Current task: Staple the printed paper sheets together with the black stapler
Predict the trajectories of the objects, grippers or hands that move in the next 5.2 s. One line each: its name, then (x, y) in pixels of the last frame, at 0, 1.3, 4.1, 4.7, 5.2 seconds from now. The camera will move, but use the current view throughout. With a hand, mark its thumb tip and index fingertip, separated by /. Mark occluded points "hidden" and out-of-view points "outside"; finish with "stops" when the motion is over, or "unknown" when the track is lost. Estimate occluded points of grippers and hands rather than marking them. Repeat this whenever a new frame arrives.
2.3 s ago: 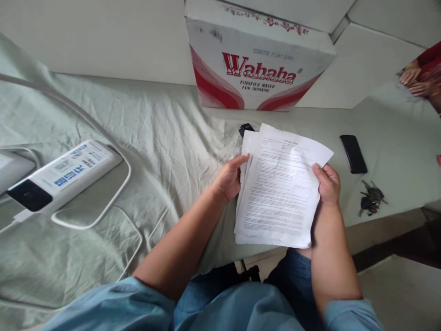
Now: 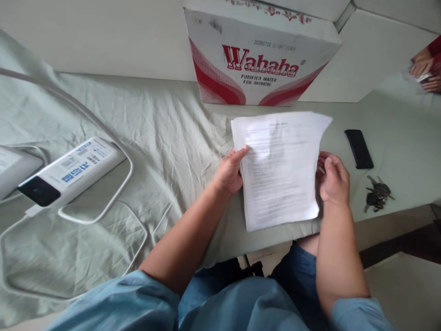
stack of printed paper sheets: (280, 169) (319, 181) (286, 207) stops
black stapler: (249, 123) (249, 123) (256, 150) (255, 153) (255, 155)
left hand: (251, 145)/(253, 147) (262, 166)/(259, 164) (249, 166)/(264, 148) (238, 164)/(261, 161) (238, 167)/(258, 163)
right hand: (328, 158)/(322, 156) (336, 193)/(342, 182) (294, 167)/(303, 176) (300, 171)/(309, 181) (300, 173)/(303, 180)

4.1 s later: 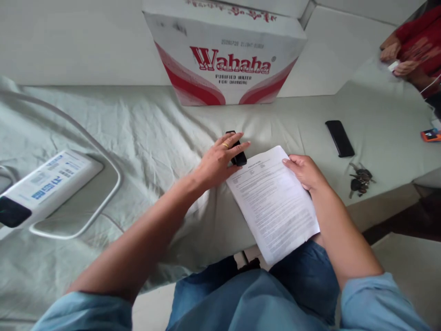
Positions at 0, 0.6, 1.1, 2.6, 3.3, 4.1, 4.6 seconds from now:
stack of printed paper sheets: (274, 201) (274, 202) (275, 202) (272, 198) (271, 198) (269, 194) (264, 198)
black stapler: (236, 148) (234, 151) (236, 153) (229, 142) stops
left hand: (234, 165)/(247, 145) (223, 164)/(244, 158) (223, 167)/(243, 160) (231, 168)/(239, 174) (234, 170)/(242, 172) (229, 165)/(236, 168) (231, 167)/(238, 170)
right hand: (278, 161)/(288, 169) (285, 164)/(295, 173) (285, 166)/(290, 173) (295, 164)/(295, 162) (291, 163)/(291, 160) (307, 158)/(307, 167) (298, 162)/(297, 169)

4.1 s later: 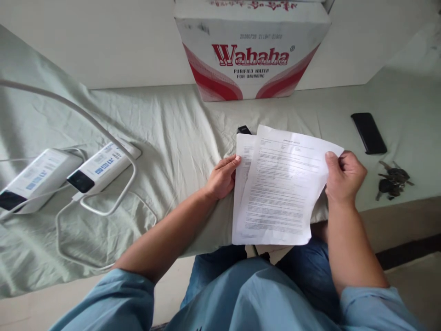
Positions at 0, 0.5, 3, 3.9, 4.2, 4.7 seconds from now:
stack of printed paper sheets: (281, 187) (276, 190) (293, 156) (284, 208) (281, 204) (281, 198)
left hand: (243, 156)/(249, 160) (245, 156)/(251, 161) (232, 162)/(228, 156) (260, 187)/(250, 187) (246, 164)/(243, 174) (240, 153)/(244, 150)
right hand: (325, 152)/(325, 162) (315, 155)/(314, 164) (304, 178)/(304, 165) (292, 161)/(296, 174) (294, 155)/(302, 167) (294, 152)/(299, 161)

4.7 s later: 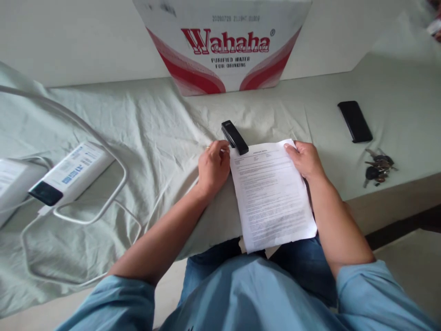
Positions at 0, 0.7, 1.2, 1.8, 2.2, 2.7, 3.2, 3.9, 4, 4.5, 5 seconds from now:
stack of printed paper sheets: (271, 193) (273, 194) (278, 205) (259, 178) (271, 180) (273, 174) (270, 178) (268, 177) stops
black stapler: (235, 137) (236, 138) (216, 138) stops
left hand: (226, 150)/(231, 146) (240, 157)/(245, 147) (230, 150)/(232, 135) (236, 151)/(230, 150) (236, 151)/(241, 150) (224, 142)/(231, 141) (228, 145)/(241, 150) (227, 146)/(241, 141) (228, 147)/(241, 142) (226, 144)/(240, 145) (225, 143)/(238, 138)
right hand: (282, 145)/(288, 155) (284, 145)/(284, 154) (291, 166)/(291, 161) (287, 157)/(289, 146) (300, 147)/(299, 145) (309, 144)/(308, 144) (299, 146)/(297, 145) (298, 147)/(297, 144) (298, 147)/(297, 144) (297, 146)/(295, 145) (306, 144)/(306, 151)

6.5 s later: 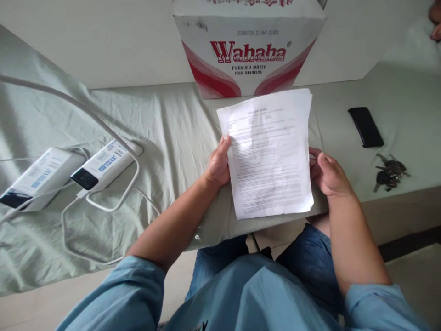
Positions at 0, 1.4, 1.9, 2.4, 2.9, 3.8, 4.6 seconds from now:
stack of printed paper sheets: (269, 154) (311, 166) (273, 193) (277, 206) (288, 206) (286, 205) (286, 199)
right hand: (321, 152)/(301, 149) (319, 191)/(327, 175) (325, 194)/(335, 178) (285, 158)/(290, 170) (301, 159)/(313, 171) (300, 159)/(313, 173) (301, 157)/(313, 168)

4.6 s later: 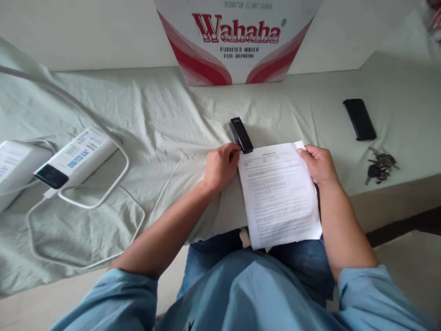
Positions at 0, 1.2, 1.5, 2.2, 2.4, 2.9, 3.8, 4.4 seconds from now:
stack of printed paper sheets: (280, 194) (277, 192) (277, 203) (272, 186) (275, 186) (273, 187) (272, 188) (272, 165)
left hand: (236, 153)/(241, 153) (249, 152)/(251, 142) (235, 140)/(240, 144) (243, 154)/(242, 157) (242, 155)/(244, 156) (239, 147)/(248, 155) (242, 150)/(249, 155) (239, 148)/(240, 144)
right hand: (296, 151)/(307, 162) (294, 153)/(296, 159) (296, 164)/(291, 164) (304, 154)/(313, 151) (310, 149)/(311, 150) (304, 150)/(302, 151) (305, 149)/(304, 151) (336, 158)/(327, 149)

